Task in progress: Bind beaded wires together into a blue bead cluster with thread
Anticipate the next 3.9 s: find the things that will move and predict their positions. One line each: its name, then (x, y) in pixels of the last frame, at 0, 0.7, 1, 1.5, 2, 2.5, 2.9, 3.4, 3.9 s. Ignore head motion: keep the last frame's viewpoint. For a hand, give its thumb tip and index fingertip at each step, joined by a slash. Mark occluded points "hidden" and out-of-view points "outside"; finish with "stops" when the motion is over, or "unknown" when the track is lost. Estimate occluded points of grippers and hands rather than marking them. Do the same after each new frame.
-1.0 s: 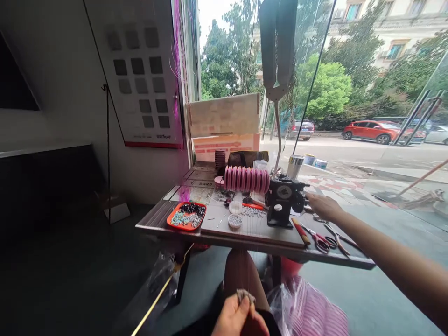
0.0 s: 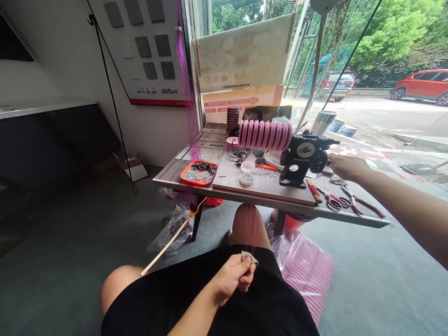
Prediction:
bundle of thin pink threads: (251, 229) (248, 210) (248, 213) (249, 219) (248, 211) (247, 208) (247, 209) (247, 214) (247, 216)
left hand: (254, 256)/(251, 272) (234, 263)/(233, 279) unknown
right hand: (325, 161)/(325, 162) (240, 215)/(239, 223) (242, 217)/(244, 226) (246, 222)/(248, 229) (245, 217)/(243, 228) (244, 219)/(240, 228) (246, 220)/(242, 228) (244, 224)/(234, 227) (243, 227)/(237, 237)

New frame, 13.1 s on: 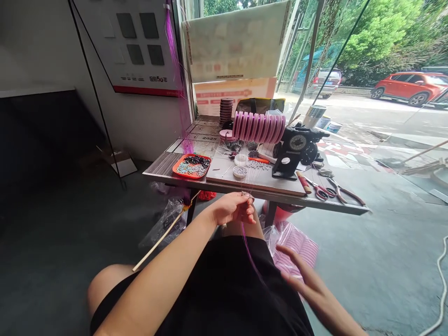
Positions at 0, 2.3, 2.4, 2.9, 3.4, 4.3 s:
bundle of thin pink threads: (246, 239) (239, 210) (240, 213) (229, 243) (219, 257) (240, 194)
left hand: (254, 196)/(251, 205) (245, 219)/(249, 229) (245, 229)/(248, 241) (219, 270)/(214, 284) (171, 326)/outside (248, 196)/(252, 202)

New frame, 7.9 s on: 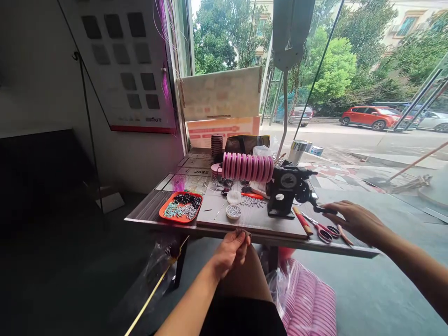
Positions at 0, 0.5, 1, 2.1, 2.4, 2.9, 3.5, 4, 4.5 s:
bundle of thin pink threads: (242, 222) (239, 226) (237, 227) (235, 216) (235, 213) (238, 198) (244, 205) hidden hidden
left hand: (248, 231)/(248, 243) (242, 243)/(242, 255) (239, 244)/(240, 253) unknown
right hand: (324, 212)/(319, 210) (325, 215)/(323, 212) (324, 213)/(322, 212) (282, 210)/(273, 209) (239, 191)/(230, 189) (239, 201)/(233, 211) (244, 213)/(237, 222) (255, 213)/(254, 204) (258, 176)/(250, 182)

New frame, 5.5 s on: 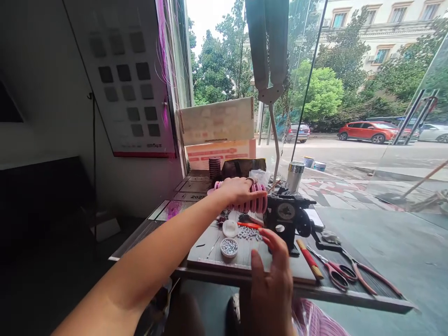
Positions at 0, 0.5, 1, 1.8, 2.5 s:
left hand: (269, 193)/(255, 184) (267, 190)/(255, 185) (257, 190)/(247, 195) (257, 187)/(248, 191) (257, 187)/(251, 188)
right hand: (252, 245)/(260, 228) (229, 213)/(222, 216) (223, 218)/(220, 231) (214, 228)/(216, 242) (218, 227)/(226, 241)

